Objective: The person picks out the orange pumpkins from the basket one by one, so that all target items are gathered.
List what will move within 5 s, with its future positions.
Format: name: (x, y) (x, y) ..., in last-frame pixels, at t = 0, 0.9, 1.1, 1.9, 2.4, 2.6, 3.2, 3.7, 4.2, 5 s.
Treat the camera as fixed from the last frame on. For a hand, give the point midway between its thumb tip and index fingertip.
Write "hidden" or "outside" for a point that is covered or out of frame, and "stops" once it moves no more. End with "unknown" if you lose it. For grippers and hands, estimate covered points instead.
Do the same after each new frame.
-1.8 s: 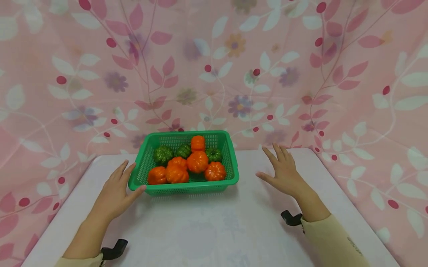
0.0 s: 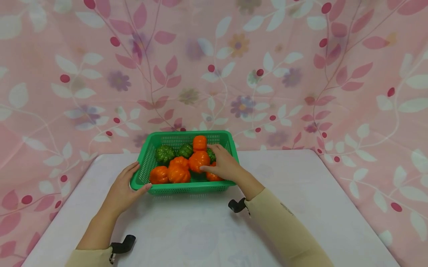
small orange pumpkin: (199, 162) (199, 162) (200, 160) (241, 145) (261, 149) (265, 150) (264, 158) (261, 158) (258, 158) (253, 157)
right hand: (202, 157) (198, 160) (199, 158) (239, 142) (258, 145) (263, 147) (259, 155) (256, 156) (257, 157) (252, 153)

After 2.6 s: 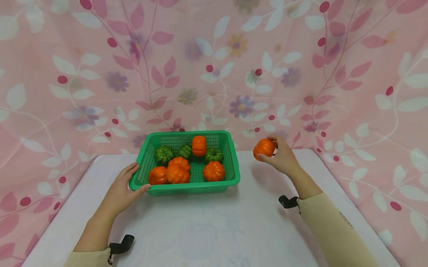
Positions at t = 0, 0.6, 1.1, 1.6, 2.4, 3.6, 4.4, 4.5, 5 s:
small orange pumpkin: (264, 150) (263, 158) (260, 158) (257, 157) (252, 157) stops
right hand: (262, 147) (258, 155) (256, 156) (256, 156) (251, 153) (249, 148) (221, 157) (217, 158) (208, 164)

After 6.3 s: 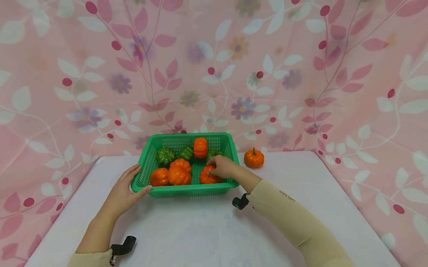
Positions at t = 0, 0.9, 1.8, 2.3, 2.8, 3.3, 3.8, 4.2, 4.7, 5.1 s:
small orange pumpkin: (211, 175) (224, 159) (271, 156) (280, 158) (284, 156) (282, 158) (279, 160) (278, 162) (276, 157) (274, 158)
right hand: (205, 170) (223, 153) (271, 150) (281, 153) (284, 151) (281, 151) (281, 153) (279, 158) stops

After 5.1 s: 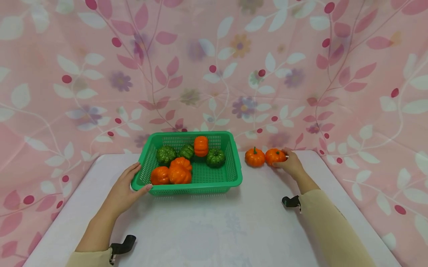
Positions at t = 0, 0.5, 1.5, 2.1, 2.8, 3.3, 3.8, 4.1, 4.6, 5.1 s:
small orange pumpkin: (201, 146) (201, 146) (201, 146) (201, 146) (201, 146) (201, 146) (201, 146) (201, 146) (203, 137) (221, 128)
right hand: (278, 156) (278, 158) (270, 145) (238, 138) (205, 141) (198, 140) (197, 141) (198, 142) (200, 132) (220, 124)

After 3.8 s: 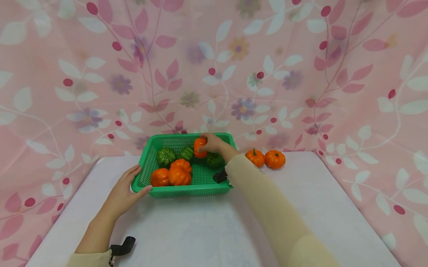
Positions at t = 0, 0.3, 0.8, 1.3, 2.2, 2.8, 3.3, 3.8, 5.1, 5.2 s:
small orange pumpkin: (201, 148) (201, 148) (202, 139) (220, 130) (274, 136) (294, 148) (297, 156) (295, 159) stops
right hand: (197, 143) (197, 143) (199, 134) (220, 125) (275, 132) (296, 146) (301, 155) (301, 159) (297, 158) (298, 157)

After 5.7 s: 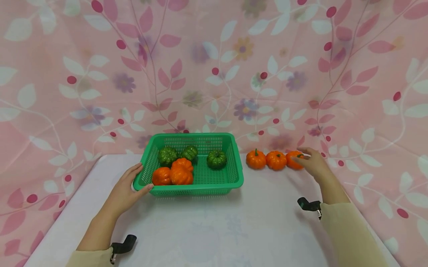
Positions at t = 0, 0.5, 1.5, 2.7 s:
right hand: (293, 153) (278, 149) (195, 165) (171, 173)

